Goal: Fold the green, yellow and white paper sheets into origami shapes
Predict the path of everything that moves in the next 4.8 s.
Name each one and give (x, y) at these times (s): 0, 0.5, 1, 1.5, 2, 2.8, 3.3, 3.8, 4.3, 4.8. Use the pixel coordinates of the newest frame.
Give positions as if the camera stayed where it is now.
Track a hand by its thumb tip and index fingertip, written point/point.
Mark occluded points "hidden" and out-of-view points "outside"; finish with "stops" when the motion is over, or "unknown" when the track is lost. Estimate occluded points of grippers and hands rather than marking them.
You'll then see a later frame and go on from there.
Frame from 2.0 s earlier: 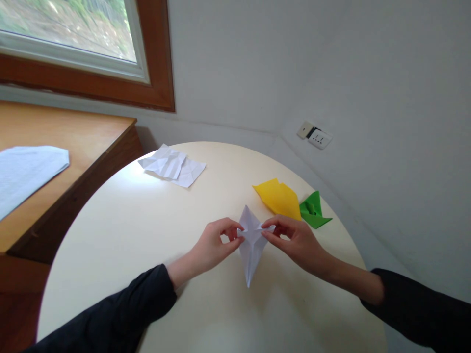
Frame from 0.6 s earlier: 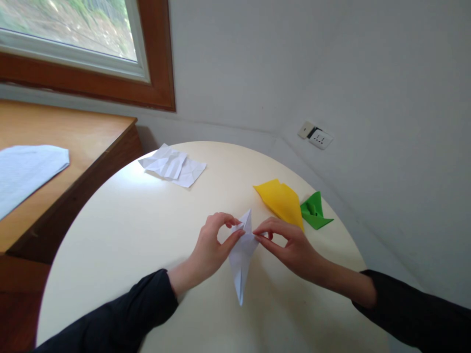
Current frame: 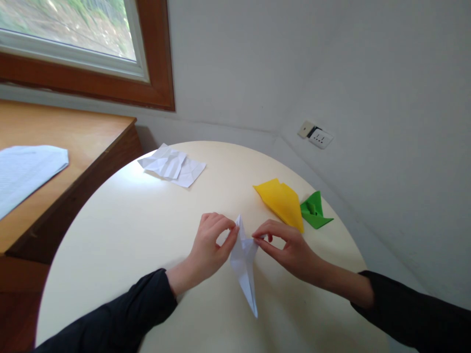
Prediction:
white folded origami paper: (244, 257) (241, 256) (236, 253) (235, 252) (236, 254) (236, 254) (237, 254) (239, 243) (238, 244) (244, 259)
left hand: (235, 227)/(235, 237) (239, 233)/(242, 235) (244, 238)/(247, 239) (245, 241)/(249, 244) (246, 246)/(246, 248) (247, 244)/(247, 248) (249, 245)/(247, 247) (238, 232)/(241, 235) (238, 233)/(238, 234) (249, 242)/(249, 240)
right hand: (255, 239)/(253, 240) (253, 240)/(251, 241) (253, 240)/(249, 233) (252, 242)/(245, 242) (260, 244)/(248, 247) (252, 245)/(250, 243) (254, 240)/(253, 243) (261, 248)/(254, 219) (259, 238)/(258, 237) (252, 238)/(249, 237)

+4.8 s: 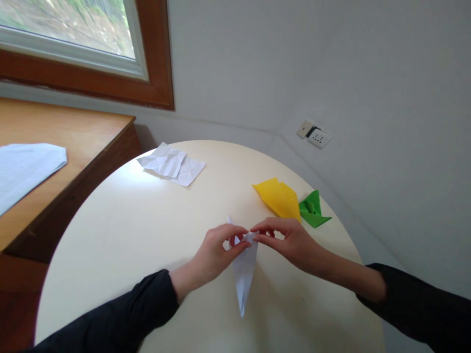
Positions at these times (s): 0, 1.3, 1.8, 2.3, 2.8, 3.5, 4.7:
white folded origami paper: (244, 258) (256, 259) (267, 248) (257, 257) (259, 247) (262, 246) (254, 250)
left hand: (249, 240)/(249, 238) (244, 230)/(244, 231) (253, 259)/(244, 217) (248, 243)/(243, 233) (242, 236)/(239, 229) (252, 245)/(249, 232) (245, 245)/(249, 240)
right hand: (252, 237)/(249, 236) (250, 224)/(248, 219) (278, 211)/(281, 204) (276, 240)/(273, 224) (268, 252)/(264, 227) (267, 253)/(263, 239) (262, 253)/(257, 242)

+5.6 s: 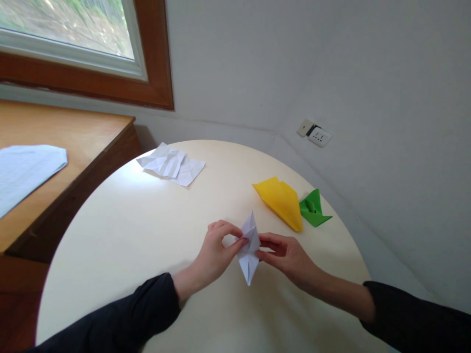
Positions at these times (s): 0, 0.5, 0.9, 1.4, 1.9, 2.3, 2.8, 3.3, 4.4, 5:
white folded origami paper: (249, 248) (254, 245) (249, 239) (248, 239) (258, 239) (251, 235) (248, 232) (249, 234) (247, 235) (252, 235)
left hand: (242, 239)/(243, 239) (251, 239)/(252, 231) (246, 236)/(244, 241) (251, 236)/(247, 238) (253, 240)/(252, 236) (250, 231)/(250, 238) (254, 241)/(251, 236) (255, 249)/(251, 225) (250, 237)/(237, 231) (249, 241)/(250, 238)
right hand: (255, 255)/(248, 240) (257, 247)/(252, 239) (258, 249)/(247, 235) (254, 248)/(246, 237) (253, 247)/(250, 237) (256, 251)/(261, 212) (257, 245)/(256, 227) (253, 243)/(248, 239) (253, 244)/(261, 232) (253, 246)/(251, 242)

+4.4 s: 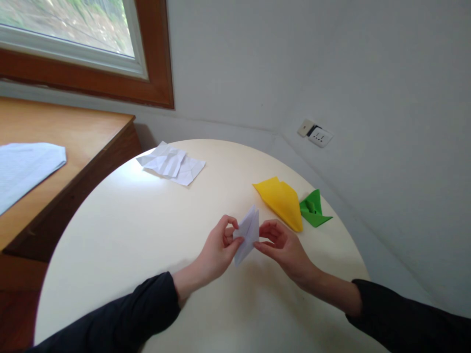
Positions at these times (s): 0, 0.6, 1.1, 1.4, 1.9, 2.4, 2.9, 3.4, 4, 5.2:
white folded origami paper: (247, 234) (252, 235) (253, 237) (255, 240) (251, 234) (248, 238) (247, 241) (248, 245) (247, 241) (252, 240)
left hand: (250, 237)/(237, 231) (249, 241)/(250, 237) (244, 240)/(253, 236) (244, 239)/(253, 238) (248, 228)/(243, 236) (258, 240)/(243, 236) (255, 242)/(250, 227) (256, 246)/(254, 231) (257, 243)/(248, 225) (244, 239)/(246, 235)
right hand: (253, 244)/(262, 232) (253, 246)/(251, 242) (258, 241)/(252, 237) (259, 240)/(256, 237) (258, 238)/(256, 230) (254, 243)/(264, 240) (260, 250)/(253, 238) (257, 261)/(250, 245) (257, 251)/(259, 229) (257, 242)/(257, 213)

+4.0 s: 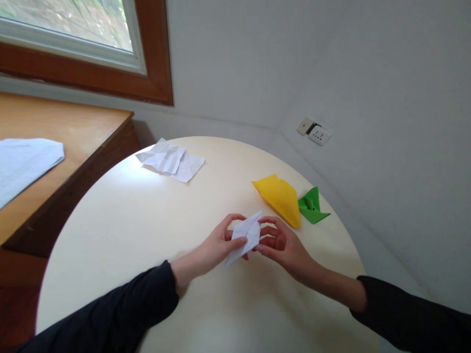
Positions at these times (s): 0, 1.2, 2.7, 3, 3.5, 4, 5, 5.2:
left hand: (255, 238)/(247, 222) (242, 235)/(244, 230) (248, 240)/(249, 235) (250, 240)/(251, 236) (253, 233)/(245, 228) (249, 236)/(247, 239) (252, 229)/(243, 239) (253, 232)/(238, 239)
right hand: (255, 246)/(257, 225) (256, 238)/(256, 209) (253, 239)/(252, 236) (252, 239)/(249, 238) (247, 235)/(252, 237) (250, 230)/(262, 230) (255, 223)/(256, 222) (257, 224)/(258, 224)

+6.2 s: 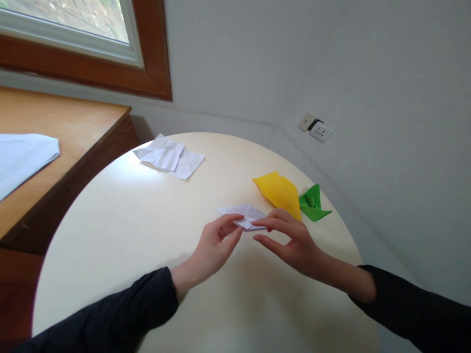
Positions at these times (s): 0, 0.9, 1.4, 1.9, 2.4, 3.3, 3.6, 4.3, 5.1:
white folded origami paper: (247, 218) (248, 222) (246, 222) (244, 222) (243, 229) (234, 221) (231, 223) (230, 225) (236, 230)
left hand: (247, 228)/(246, 221) (249, 227)/(240, 234) (247, 226)/(235, 234) (244, 226)/(229, 207) (239, 229)/(226, 197) (239, 212)/(229, 201) (239, 216)/(231, 208) (236, 216)/(231, 209) (244, 229)/(238, 226)
right hand: (257, 235)/(251, 226) (251, 232)/(255, 233) (249, 227)/(253, 214) (245, 227)/(249, 219) (247, 223)/(245, 227) (241, 228)/(237, 224) (239, 232)/(233, 230) (235, 235)/(230, 235) (240, 227)/(244, 215)

